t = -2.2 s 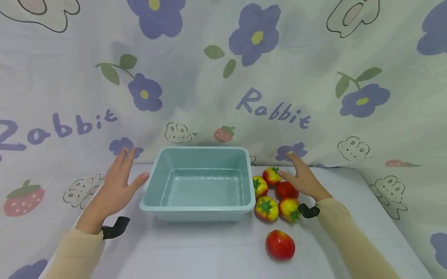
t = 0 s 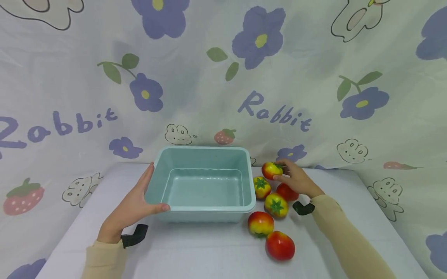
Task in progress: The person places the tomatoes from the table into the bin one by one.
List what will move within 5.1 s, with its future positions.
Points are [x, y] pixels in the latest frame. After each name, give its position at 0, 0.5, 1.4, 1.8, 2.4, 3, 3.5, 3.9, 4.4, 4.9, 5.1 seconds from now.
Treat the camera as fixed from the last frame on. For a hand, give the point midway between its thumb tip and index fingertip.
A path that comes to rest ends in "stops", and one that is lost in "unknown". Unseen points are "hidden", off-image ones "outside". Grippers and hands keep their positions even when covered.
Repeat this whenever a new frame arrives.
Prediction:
red-yellow tomato: [272, 170] [274, 166] [272, 168] [262, 175] [247, 179] [235, 184] [207, 200] stops
right hand: [268, 171] [270, 168] [269, 170] [259, 177] [243, 183] [230, 189] [229, 190] [236, 187] [248, 190] [267, 203] [273, 211]

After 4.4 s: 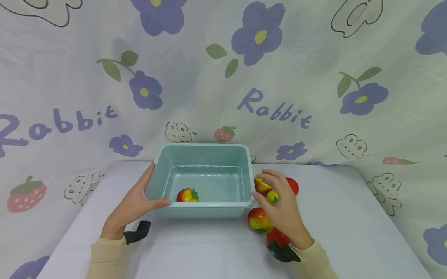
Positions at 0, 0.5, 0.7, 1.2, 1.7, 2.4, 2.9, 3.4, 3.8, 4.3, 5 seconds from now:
red-yellow tomato: [277, 239] [277, 239] [277, 239] [277, 239] [277, 239] [279, 242] [280, 244] [284, 238] [284, 233] [287, 218] [281, 201]
right hand: [248, 187] [267, 199] [273, 207] [282, 223] [279, 233] [273, 236] [274, 239] [278, 235] [279, 228] [283, 216] [279, 200]

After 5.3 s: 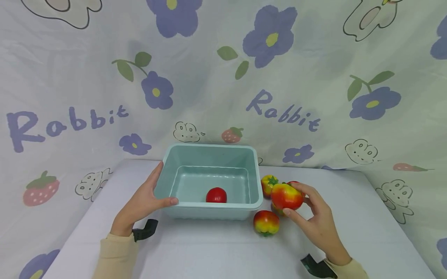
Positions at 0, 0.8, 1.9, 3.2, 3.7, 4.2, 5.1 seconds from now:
red-yellow tomato: [287, 197] [271, 187] [248, 182] [198, 199] stops
right hand: [282, 197] [266, 189] [240, 184] [255, 193] [264, 203] [268, 213] [263, 227]

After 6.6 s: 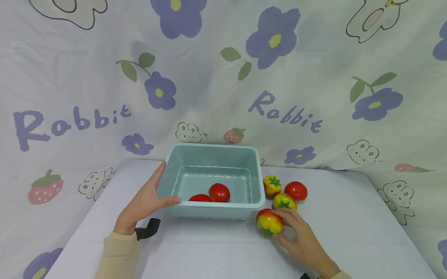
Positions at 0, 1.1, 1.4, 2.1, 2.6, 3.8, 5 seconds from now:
red-yellow tomato: [270, 222] [283, 213] [285, 208] [279, 193] [270, 185] [254, 175] [236, 200]
right hand: [266, 227] [280, 214] [283, 208] [278, 192] [271, 186] [253, 175] [260, 175]

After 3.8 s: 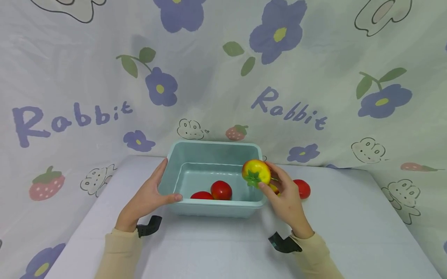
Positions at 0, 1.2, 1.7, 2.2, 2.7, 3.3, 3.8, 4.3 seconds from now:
red-yellow tomato: [256, 173] [238, 198] stops
right hand: [255, 173] [263, 173] [287, 166] [297, 166] [297, 170] [295, 175] [292, 182] [291, 185]

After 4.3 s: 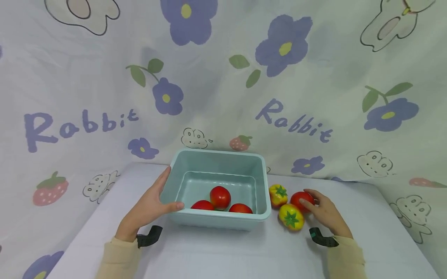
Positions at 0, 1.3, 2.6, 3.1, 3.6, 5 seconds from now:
red tomato: [302, 201] [298, 184] [273, 184] [260, 190] [254, 193] [248, 205]
right hand: [295, 196] [296, 180] [268, 182] [255, 189] [247, 194] [281, 182]

